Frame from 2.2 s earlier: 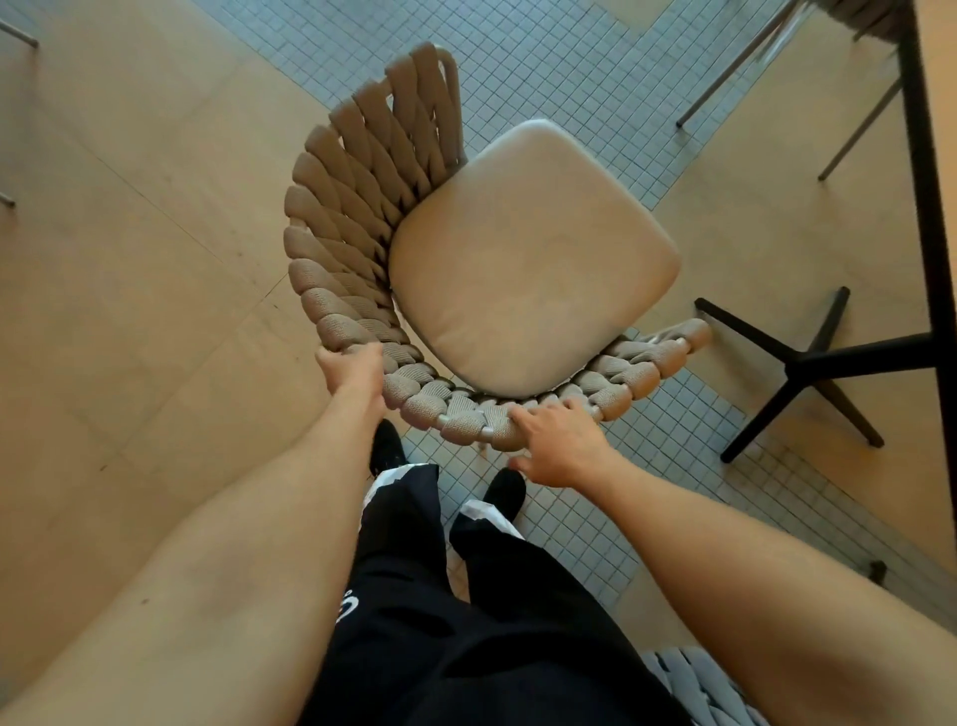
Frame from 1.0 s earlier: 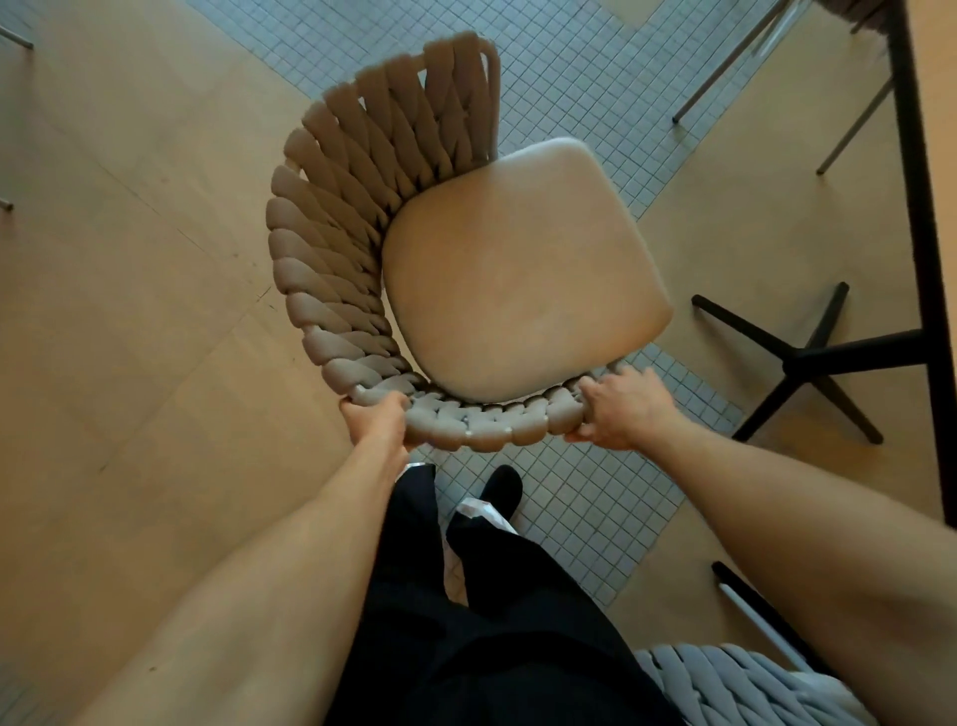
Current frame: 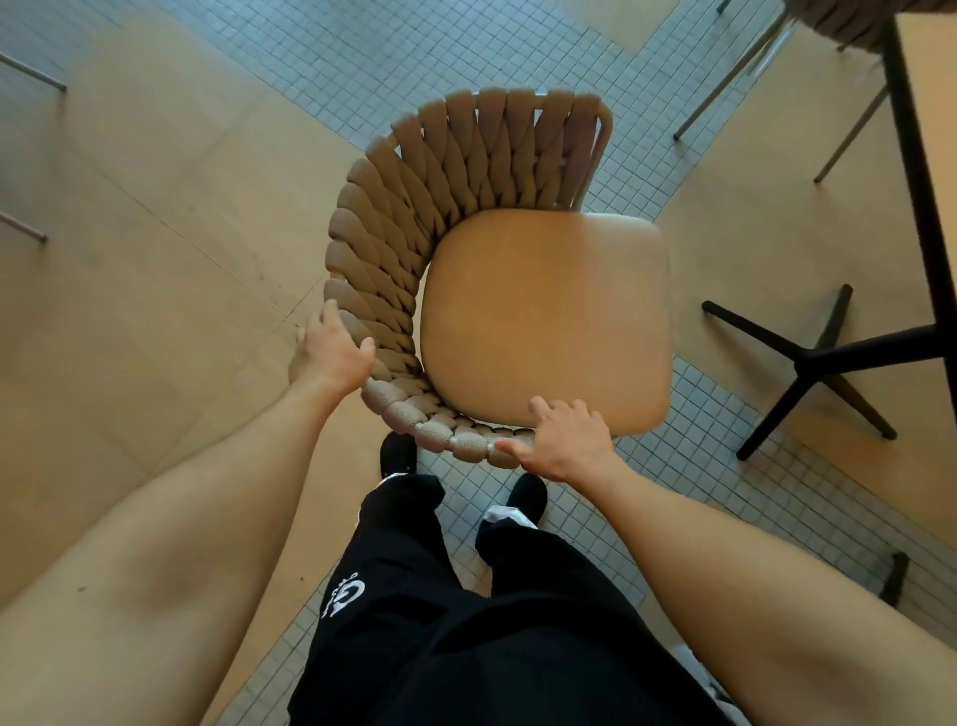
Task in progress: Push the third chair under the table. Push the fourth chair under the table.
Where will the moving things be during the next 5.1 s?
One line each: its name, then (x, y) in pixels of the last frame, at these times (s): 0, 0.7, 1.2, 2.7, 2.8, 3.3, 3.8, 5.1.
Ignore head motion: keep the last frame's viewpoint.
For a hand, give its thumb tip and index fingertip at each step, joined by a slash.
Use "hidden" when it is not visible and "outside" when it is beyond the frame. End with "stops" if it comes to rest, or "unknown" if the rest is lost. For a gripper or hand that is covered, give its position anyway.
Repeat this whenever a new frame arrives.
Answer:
taupe woven chair with beige cushion: (501, 296) (501, 296) (501, 296) (504, 286) (511, 288) (593, 322) (669, 349) (707, 344)
left hand: (368, 338)/(329, 304) (378, 296)/(392, 268) (372, 319)/(400, 284) (367, 212)/(377, 222) (379, 216)/(389, 226) (467, 260)/(480, 268) (551, 296)/(564, 306) (609, 198)/(625, 190)
right hand: (497, 436)/(534, 411) (398, 387)/(456, 394) (356, 386)/(421, 406) (348, 303)/(374, 313) (359, 305)/(385, 314) (456, 350)/(483, 357) (553, 395)/(578, 397) (588, 248)/(630, 270)

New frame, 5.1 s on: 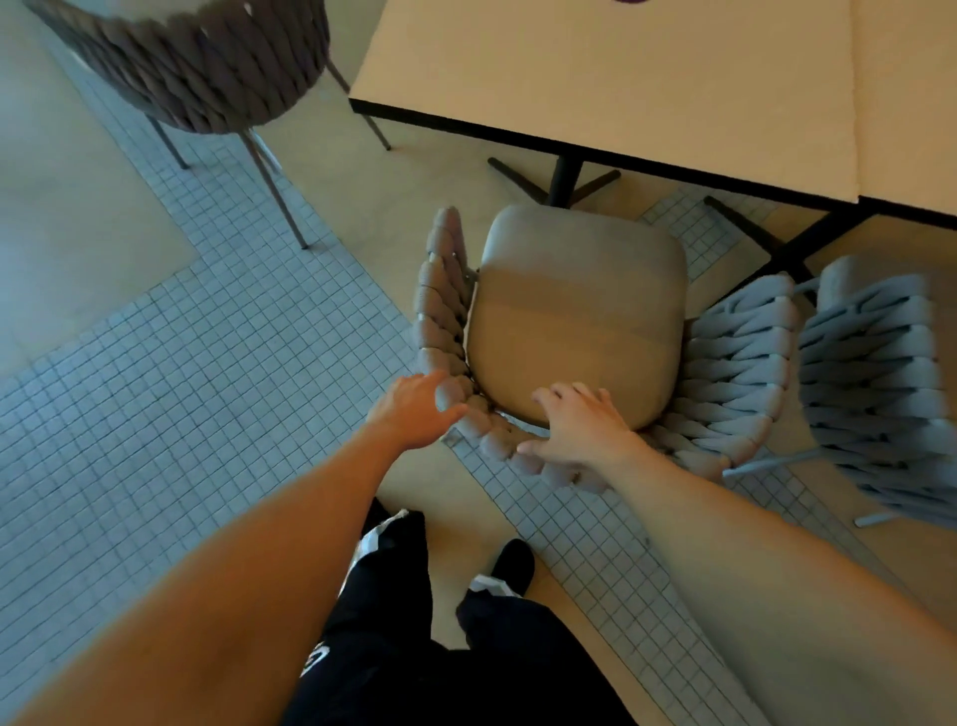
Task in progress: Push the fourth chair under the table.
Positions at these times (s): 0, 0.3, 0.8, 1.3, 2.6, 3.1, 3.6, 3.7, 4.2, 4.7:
taupe woven chair with tan cushion: (202, 60) (202, 60) (202, 60) (202, 60) (202, 60) (248, 49) (256, 61) (255, 61) (261, 78) (252, 68)
left hand: (466, 405)/(447, 378) (339, 375)/(317, 339) (175, 321)/(154, 290) (128, 213)/(100, 193) outside/(38, 15) outside/(76, 26) (85, 10)/(73, 10) (67, 3)/(59, 5) outside outside
right hand: (516, 442)/(534, 398) (387, 400)/(417, 352) (246, 338)/(283, 286) (209, 220)/(240, 181) (154, 1)/outside (207, 12)/(229, 4) (208, 26)/(228, 22) (190, 26)/(212, 22) (73, 26)/(115, 29) (104, 22)/(132, 23)

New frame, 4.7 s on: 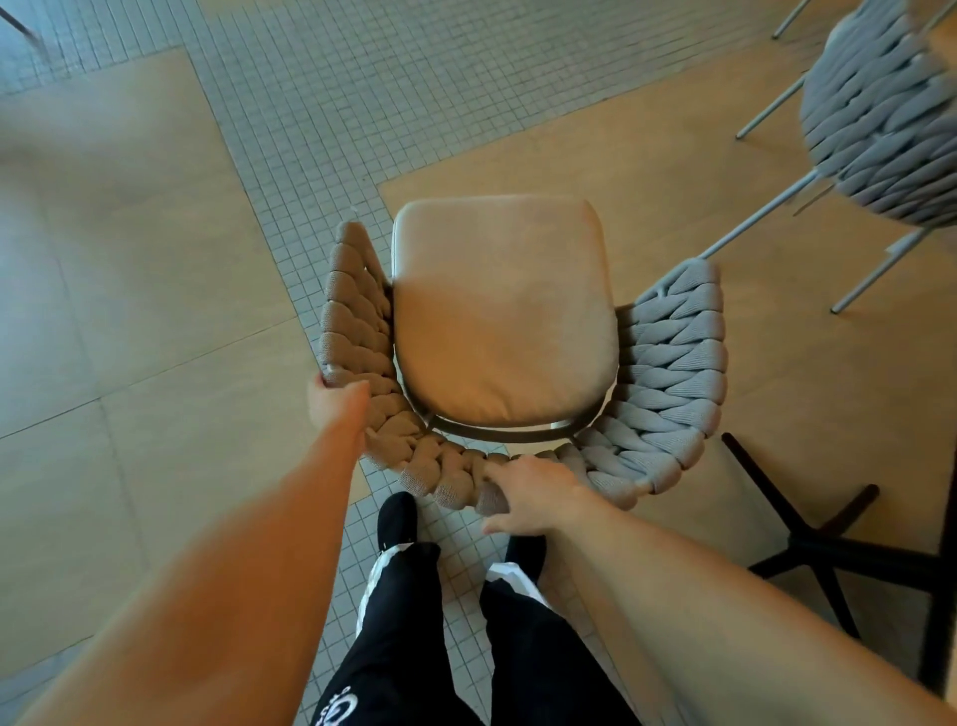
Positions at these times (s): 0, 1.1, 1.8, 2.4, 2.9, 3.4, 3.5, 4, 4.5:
taupe woven chair with tan cushion: (516, 344) (504, 352) (479, 341) (479, 339) (476, 341) (475, 360) (472, 360) (471, 367) (476, 369)
left hand: (364, 385)/(338, 370) (514, 485)/(494, 497) (344, 409)/(345, 406) (407, 455)/(380, 464) (385, 468)/(388, 463) (311, 411)/(298, 405) (311, 408)/(294, 400) (304, 392)/(287, 388) (270, 422)/(265, 386)
right hand: (481, 526)/(492, 478) (655, 485)/(652, 437) (453, 535)/(497, 499) (576, 520)/(584, 470) (553, 524)/(567, 488) (429, 556)/(472, 535) (409, 563)/(457, 543) (397, 564)/(450, 528) (369, 521)/(427, 486)

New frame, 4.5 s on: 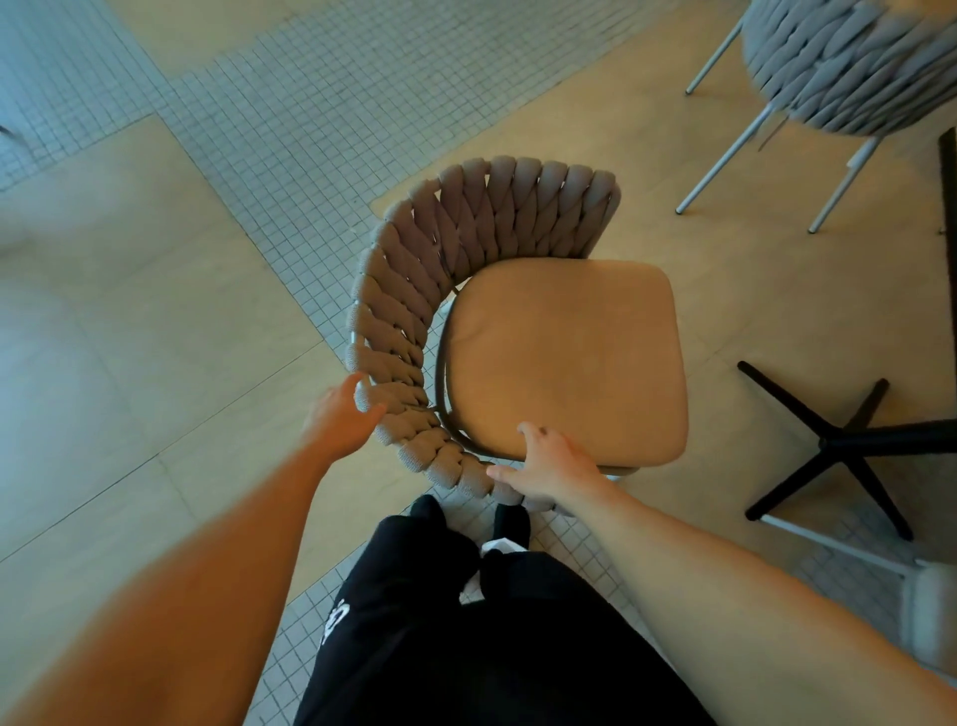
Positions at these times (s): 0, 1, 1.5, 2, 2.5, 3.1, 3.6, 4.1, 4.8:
taupe woven chair with tan cushion: (520, 341) (520, 341) (520, 341) (520, 341) (520, 341) (541, 347) (601, 363) (672, 390) (719, 398)
left hand: (383, 402)/(367, 376) (270, 358)/(286, 315) (305, 288)/(333, 248) (347, 257)/(398, 232) (357, 261)/(416, 266) (411, 257)/(421, 277) (486, 266)/(497, 291) (574, 289)/(583, 311) (632, 299)/(641, 321)
right hand: (487, 464)/(521, 432) (317, 421)/(383, 417) (335, 354)/(407, 374) (351, 314)/(407, 356) (341, 314)/(391, 350) (383, 339)/(410, 358) (462, 348)/(481, 368) (552, 372)/(567, 391) (611, 378)/(633, 402)

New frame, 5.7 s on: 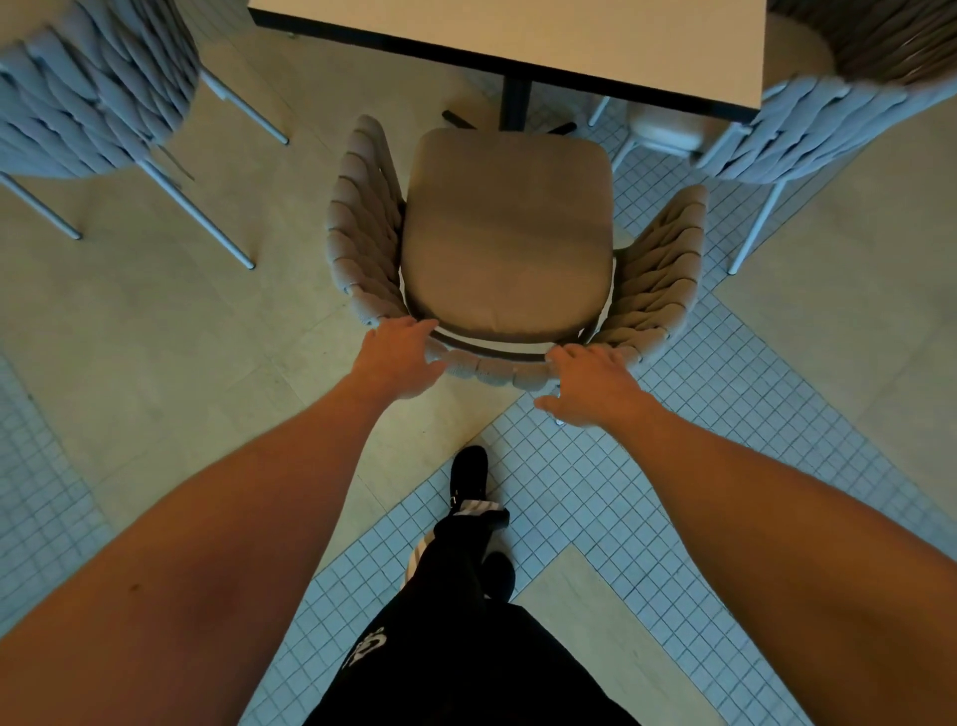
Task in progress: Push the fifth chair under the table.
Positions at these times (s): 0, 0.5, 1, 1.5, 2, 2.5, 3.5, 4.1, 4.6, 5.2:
gray woven chair with beige cushion: (90, 90) (90, 90) (90, 90) (90, 90) (90, 90) (90, 90) (140, 98) (153, 109) (172, 117) (179, 104)
left hand: (444, 362)/(433, 323) (322, 344)/(294, 316) (146, 348)/(105, 332) (54, 280)/(15, 274) outside outside outside outside outside outside
right hand: (531, 399)/(548, 358) (406, 347)/(435, 316) (245, 318)/(265, 266) (160, 239)/(178, 196) (60, 163)/(86, 129) outside (44, 15)/(66, 1) (40, 41)/(88, 44) outside/(2, 75) outside

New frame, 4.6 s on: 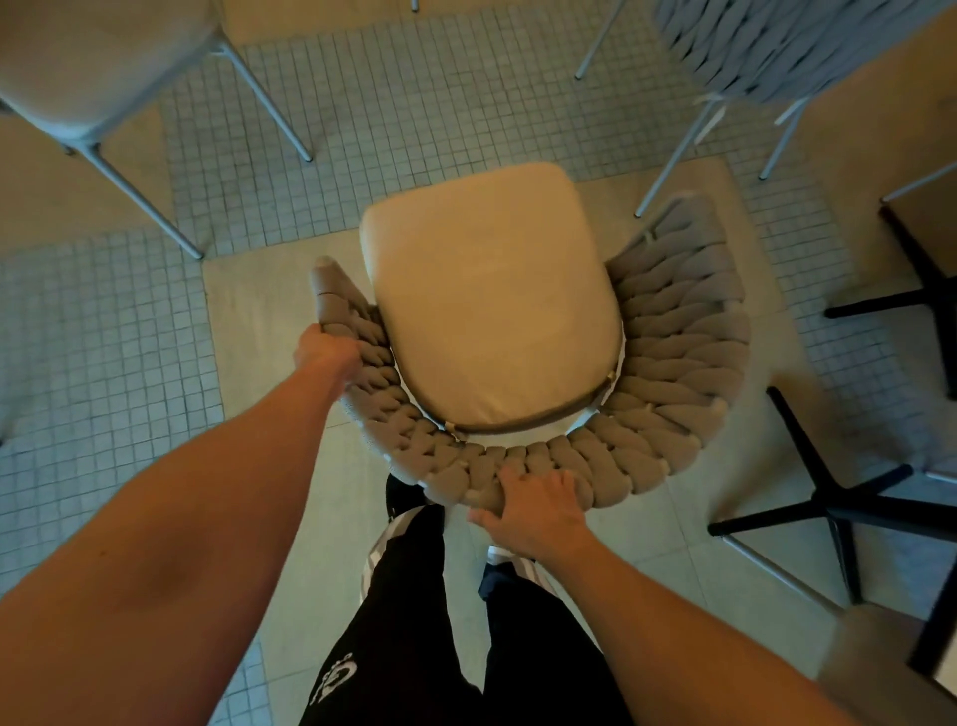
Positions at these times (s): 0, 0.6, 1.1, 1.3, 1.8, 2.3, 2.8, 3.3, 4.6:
gray woven chair with beige cushion: (520, 332) (530, 315) (528, 317) (528, 317) (528, 316) (514, 301) (510, 278) (510, 286) (526, 288)
left hand: (355, 347)/(340, 334) (368, 297)/(340, 268) (419, 392)/(388, 392) (464, 418)/(432, 426) (494, 443)/(483, 435) (395, 370)/(383, 365) (370, 314)/(348, 301) (445, 393)/(426, 393) (368, 319)/(355, 303)
right hand: (468, 508)/(508, 486) (464, 478)/(477, 445) (623, 490)/(601, 433) (685, 464)/(658, 411) (666, 459)/(665, 417) (542, 477)/(562, 451) (472, 464)/(502, 440) (615, 464)/(604, 417) (485, 463)/(514, 445)

